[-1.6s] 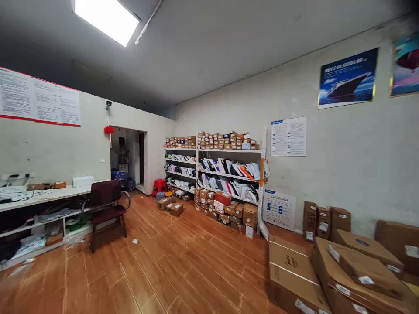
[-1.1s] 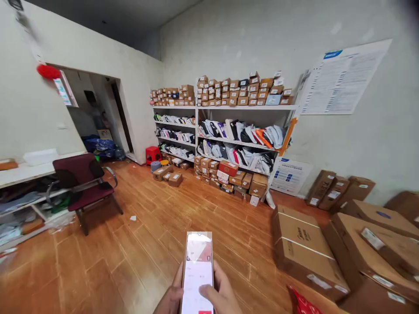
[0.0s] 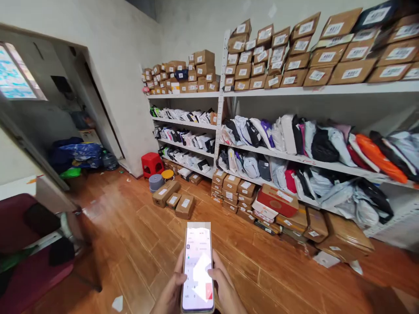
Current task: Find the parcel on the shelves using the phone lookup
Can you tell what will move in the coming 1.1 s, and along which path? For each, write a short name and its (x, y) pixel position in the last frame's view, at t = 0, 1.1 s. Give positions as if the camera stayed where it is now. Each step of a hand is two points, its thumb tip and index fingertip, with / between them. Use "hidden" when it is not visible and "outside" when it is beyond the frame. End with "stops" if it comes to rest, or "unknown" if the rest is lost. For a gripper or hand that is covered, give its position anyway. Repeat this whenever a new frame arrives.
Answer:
smartphone with lit screen: (198, 270) (209, 173)
left hand: (183, 270)/(190, 246) (202, 177)/(203, 170)
right hand: (209, 268)/(202, 246) (211, 167)/(210, 169)

